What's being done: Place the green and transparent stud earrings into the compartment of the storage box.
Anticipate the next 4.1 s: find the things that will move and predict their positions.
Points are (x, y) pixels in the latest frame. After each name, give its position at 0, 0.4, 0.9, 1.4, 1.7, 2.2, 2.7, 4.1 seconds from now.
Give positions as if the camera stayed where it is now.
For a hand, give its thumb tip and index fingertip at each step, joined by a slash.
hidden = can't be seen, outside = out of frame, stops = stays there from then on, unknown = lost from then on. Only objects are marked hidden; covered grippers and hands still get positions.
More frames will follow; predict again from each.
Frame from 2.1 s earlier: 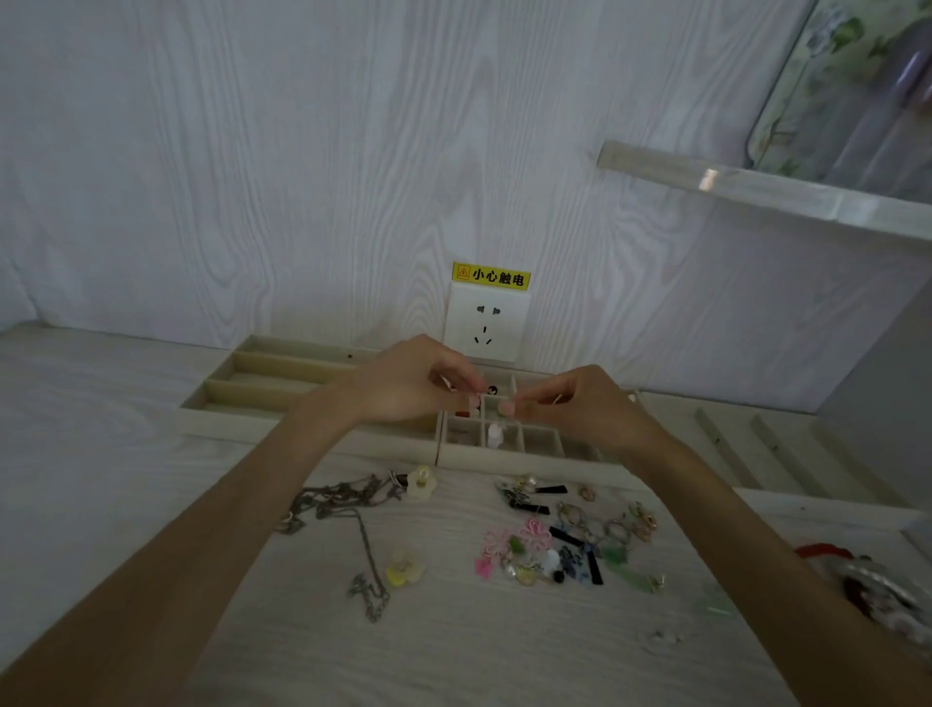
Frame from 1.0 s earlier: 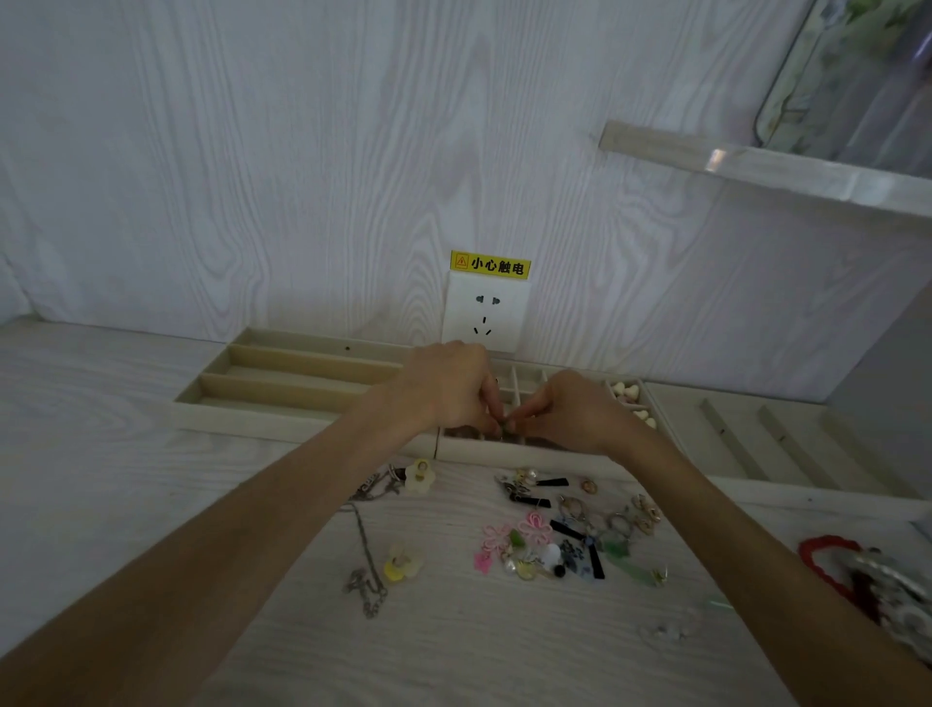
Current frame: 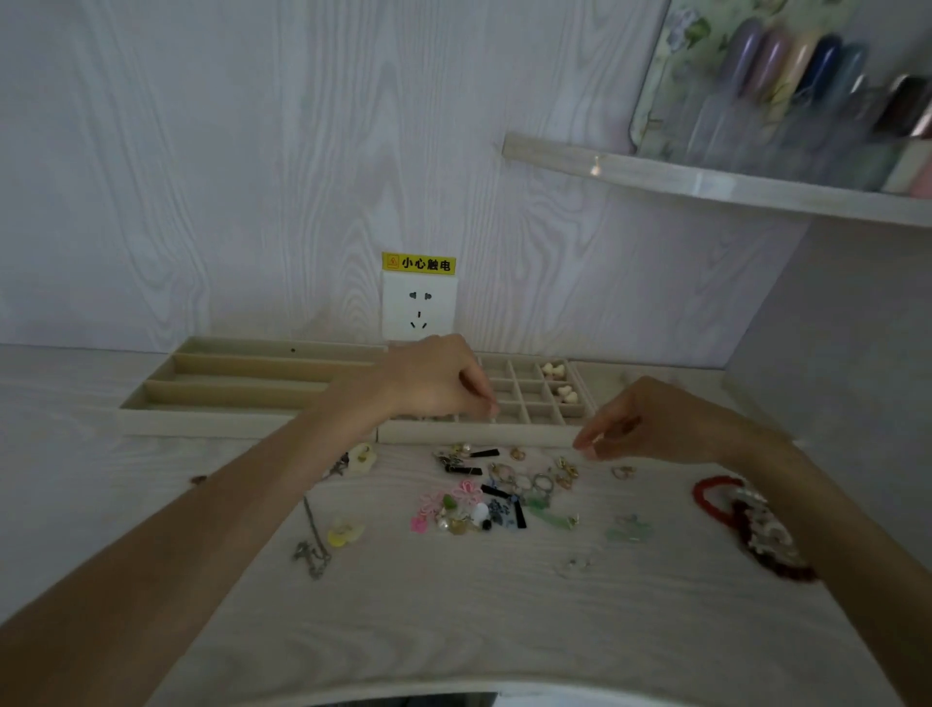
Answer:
green earring with white drop: (453, 504) (453, 504) (453, 504) (453, 504) (455, 502) (445, 418) (446, 363) (439, 408)
pale green translucent earring: (543, 509) (543, 509) (543, 509) (539, 494) (567, 510) stops
left hand: (504, 407)/(505, 404) (549, 516)/(571, 488) (510, 429)/(527, 430) (441, 485)/(470, 474) (453, 509)/(470, 496) (454, 401)/(452, 403) (431, 361)/(442, 355) (430, 402)/(434, 389)
right hand: (580, 454)/(567, 445) (643, 509)/(613, 496) (634, 496)/(623, 478) (543, 506)/(536, 478) (573, 516)/(561, 492) (448, 412)/(444, 387) (441, 372)/(443, 356) (440, 417)/(437, 403)

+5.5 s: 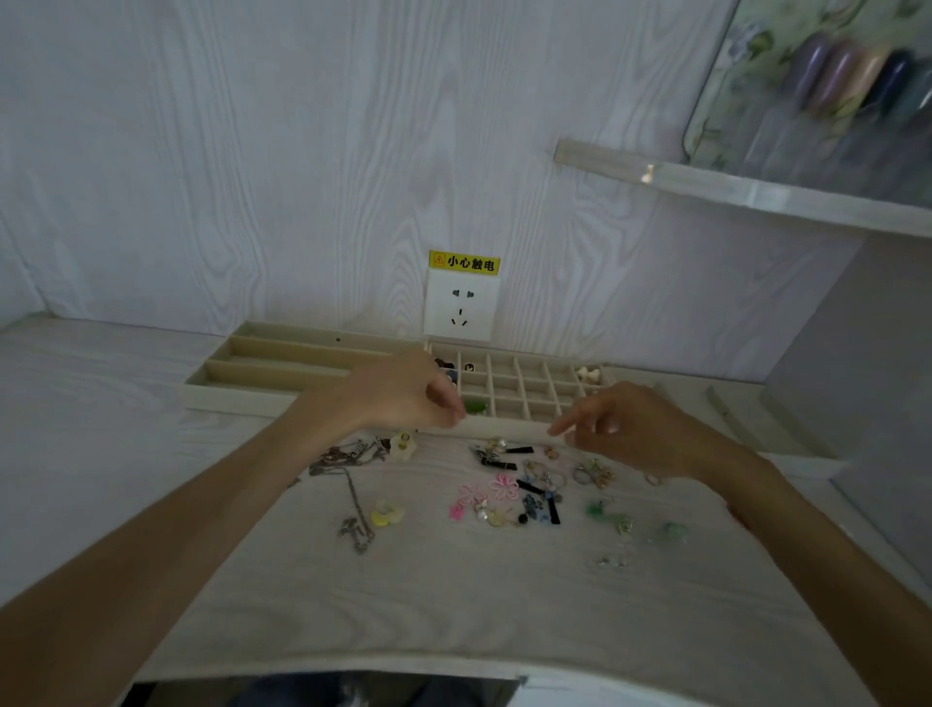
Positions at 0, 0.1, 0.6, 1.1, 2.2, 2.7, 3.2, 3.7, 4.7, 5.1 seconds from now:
pale green translucent earring: (603, 513) (603, 513) (603, 513) (612, 514) (540, 365) (514, 349) (522, 363) (532, 360) (517, 394) (511, 407)
left hand: (461, 417)/(471, 416) (456, 426)/(471, 422) (501, 518)/(521, 499) (602, 508)/(616, 483) (539, 339)/(549, 375) (504, 353)/(510, 354) (499, 364)/(507, 358) (518, 380)/(530, 355) (506, 396)/(512, 387) (504, 394)/(504, 393)
right hand: (563, 436)/(543, 434) (577, 457)/(554, 455) (622, 511)/(590, 498) (634, 524)/(622, 506) (565, 356)/(561, 361) (544, 351)/(538, 360) (549, 363)/(544, 377) (552, 358)/(545, 373) (532, 396)/(532, 398) (517, 411)/(520, 408)

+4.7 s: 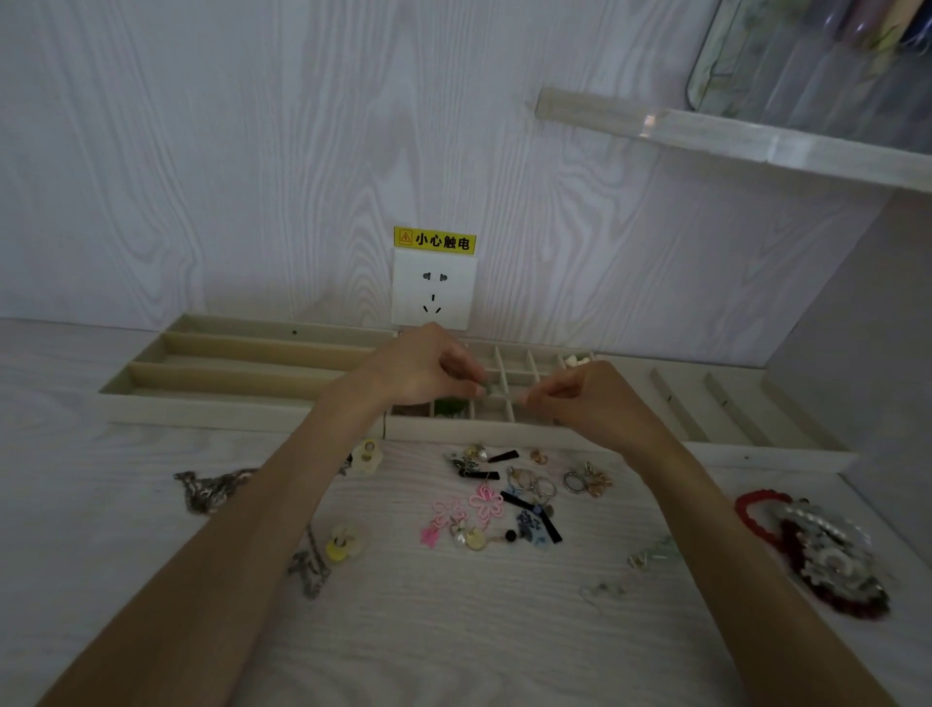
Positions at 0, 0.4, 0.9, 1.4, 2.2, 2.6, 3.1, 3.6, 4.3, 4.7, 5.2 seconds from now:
pale green translucent earring: (498, 392) (492, 406) (491, 408) stops
pale green translucent earring: (663, 550) (663, 550) (663, 550) (663, 550) (679, 490) (547, 367) (502, 342) (508, 353) (513, 384) (512, 387) (506, 379)
left hand: (486, 394)/(493, 383) (484, 391)/(484, 389) (489, 400)/(485, 389) (576, 391)/(569, 394) (684, 511)/(677, 489) (544, 384)/(543, 367) (494, 357)/(506, 334) (514, 367)/(522, 353) (518, 408)/(511, 378) (518, 405)/(517, 388) (505, 378)/(503, 370)
right hand: (516, 394)/(516, 396) (499, 410)/(502, 406) (517, 398)/(500, 401) (647, 469)/(627, 470) (686, 473)/(689, 470) (565, 377)/(556, 351) (494, 341)/(506, 326) (502, 346)/(515, 334) (517, 389)/(525, 371) (500, 383)/(528, 366) (519, 395)/(513, 380)

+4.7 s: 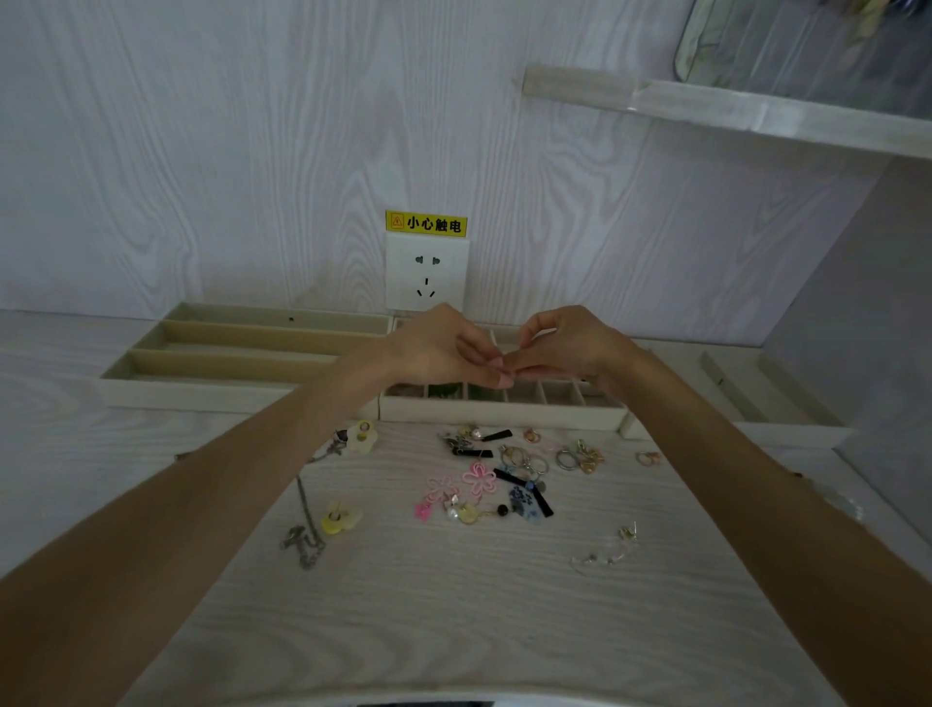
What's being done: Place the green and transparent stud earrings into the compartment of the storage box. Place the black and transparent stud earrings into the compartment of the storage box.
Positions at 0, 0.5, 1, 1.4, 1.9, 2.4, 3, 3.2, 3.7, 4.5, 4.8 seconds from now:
pale green translucent earring: (504, 367) (498, 360) (492, 367) (486, 377) (487, 378) (488, 386) stops
left hand: (510, 384)/(509, 368) (497, 359)/(496, 351) (492, 358)/(491, 350) (482, 376)/(488, 367) (490, 376)/(493, 369) (497, 382)/(487, 374) (477, 366)/(488, 384) (473, 357)/(493, 377) (476, 344)/(479, 352) (460, 385)/(469, 381) (446, 450)/(460, 443)
right hand: (492, 363)/(519, 346) (510, 374)/(505, 360) (485, 383)/(488, 379) (487, 386)/(494, 383) (489, 388)/(501, 375) (491, 387)/(492, 376) (519, 348)/(482, 370) (529, 340)/(494, 365) (553, 358)/(527, 364) (514, 417)/(509, 412) (472, 507)/(458, 487)

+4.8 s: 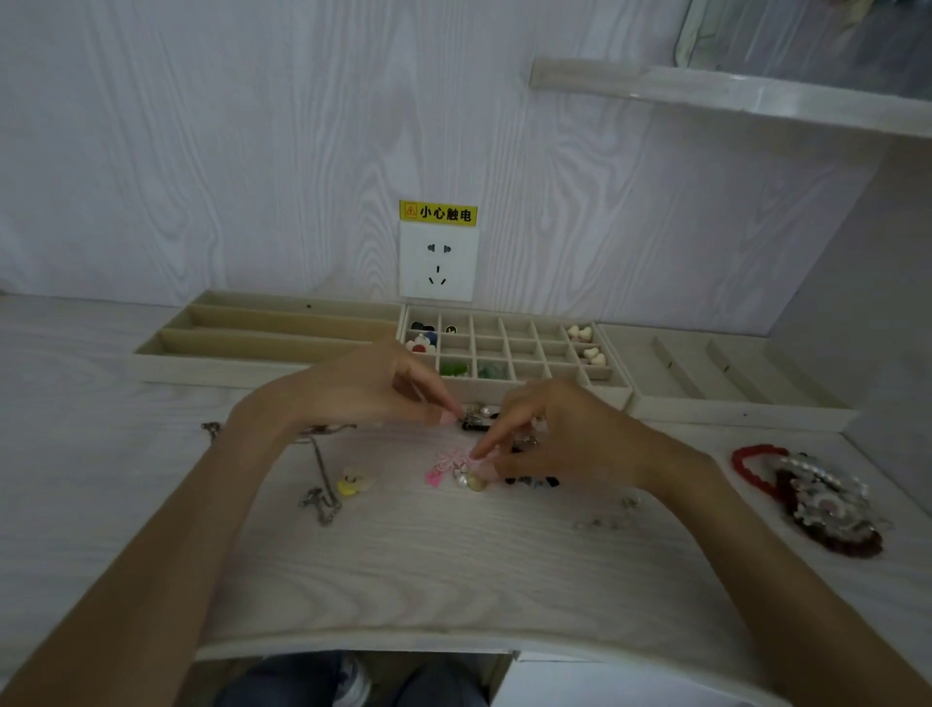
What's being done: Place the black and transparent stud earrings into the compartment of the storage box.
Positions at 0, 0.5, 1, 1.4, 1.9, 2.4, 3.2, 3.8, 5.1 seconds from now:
black and gold round stud earring: (476, 481) (498, 382) (499, 361) (498, 370) (457, 297) (470, 289) (460, 317) (459, 329) (462, 325)
left hand: (456, 420)/(469, 415) (464, 400)/(482, 378) (499, 379)/(503, 351) (494, 384)/(499, 362) (455, 302)/(452, 295) (465, 290)/(467, 291) (437, 304)/(445, 293) (416, 306)/(430, 299) (491, 397)/(502, 396)
right hand: (480, 472)/(467, 454) (495, 379)/(499, 395) (502, 370)/(498, 379) (505, 370)/(486, 373) (474, 302)/(465, 300) (471, 284)/(469, 280) (460, 308)/(458, 308) (461, 316)/(460, 314) (575, 429)/(559, 427)

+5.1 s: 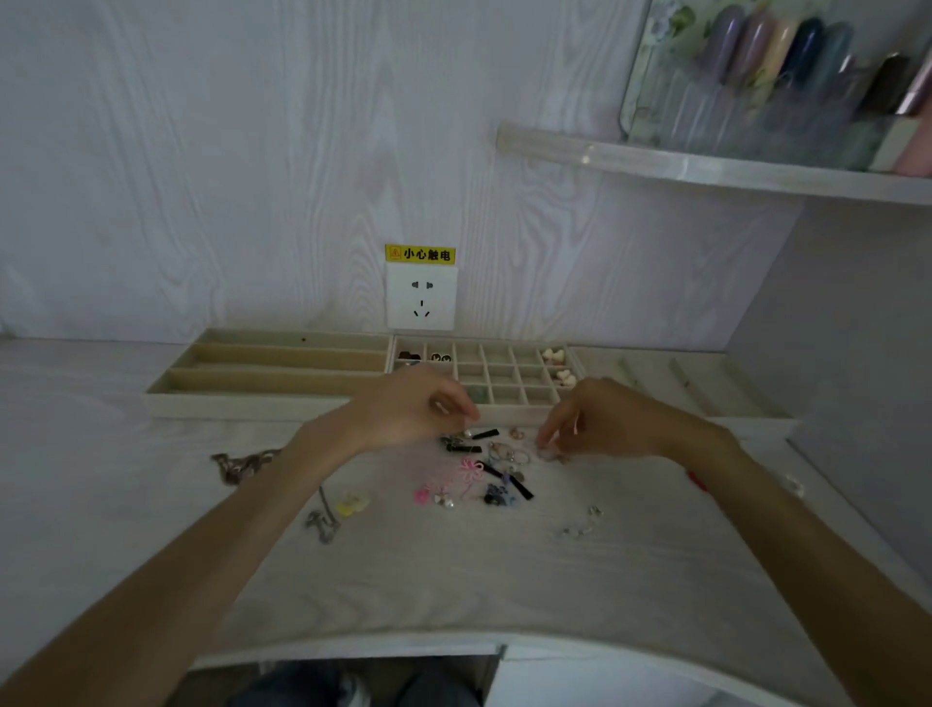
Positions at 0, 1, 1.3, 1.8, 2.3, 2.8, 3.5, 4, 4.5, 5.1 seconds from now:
small gold and clear stud earring: hidden (469, 434) (477, 414) (466, 423) (464, 413) (458, 402) (474, 356) (478, 331) (478, 324) (474, 349)
left hand: (471, 421)/(480, 419) (421, 416)/(432, 404) (438, 424)/(460, 395) (460, 425)/(468, 403) (461, 422)/(471, 409) (454, 398)/(460, 405) (475, 352)/(481, 335) (483, 321)/(478, 309) (478, 314)/(477, 325) (472, 338)/(469, 335)
right hand: (546, 446)/(532, 445) (466, 431)/(459, 424) (480, 407)/(467, 420) (467, 411)/(457, 428) (463, 410)/(453, 403) (468, 413)/(459, 392) (479, 356)/(474, 340) (479, 339)/(480, 338) (475, 331)/(479, 324) (474, 353)/(471, 345)

